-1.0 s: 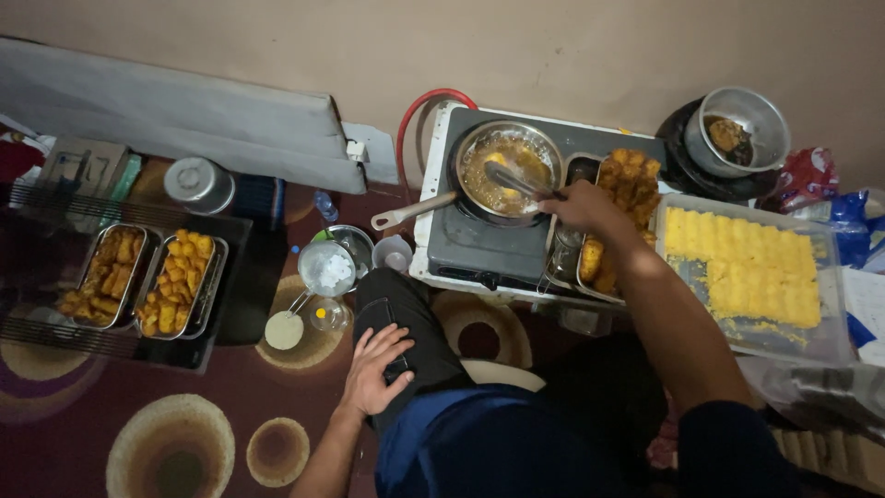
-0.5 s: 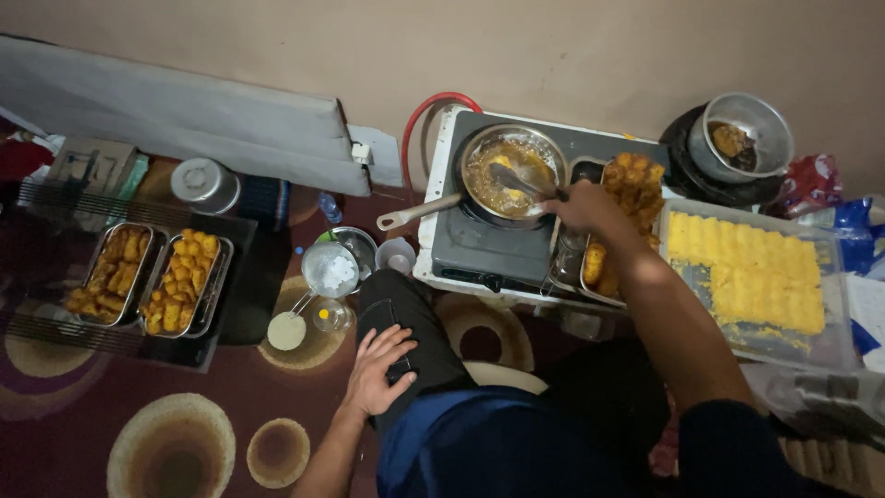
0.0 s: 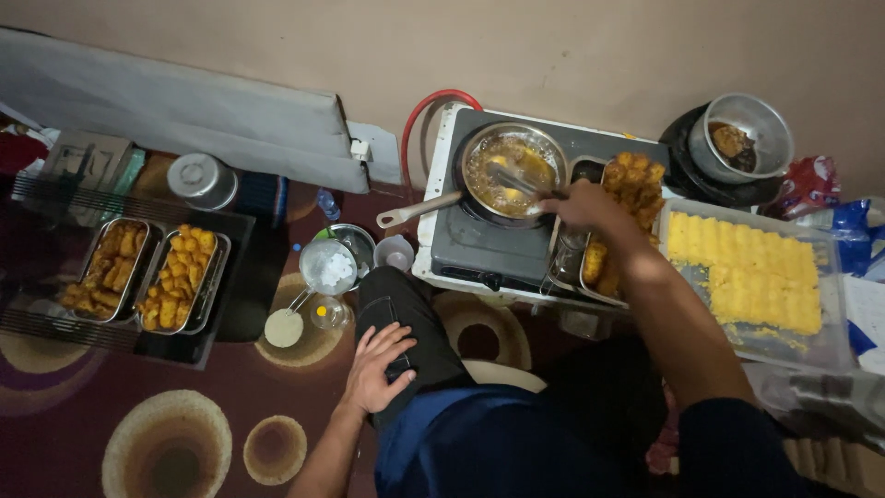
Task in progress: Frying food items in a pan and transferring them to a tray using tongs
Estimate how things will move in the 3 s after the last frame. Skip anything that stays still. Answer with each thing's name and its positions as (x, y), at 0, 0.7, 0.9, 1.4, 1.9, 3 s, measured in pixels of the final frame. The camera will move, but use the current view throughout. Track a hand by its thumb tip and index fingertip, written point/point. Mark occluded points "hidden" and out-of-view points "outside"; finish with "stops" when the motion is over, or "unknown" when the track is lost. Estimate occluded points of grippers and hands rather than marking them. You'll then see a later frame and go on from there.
metal tongs: (526, 184) (539, 189) (535, 200) (519, 191) (524, 187) (553, 177)
yellow breaded food piece: (499, 165) (490, 180) (490, 178) (490, 178) (498, 172) (524, 159)
right hand: (540, 203)/(552, 212) (556, 212)/(578, 202) (550, 226)/(564, 211) (532, 216)/(542, 169) (542, 205)/(540, 191) (575, 188)/(585, 186)

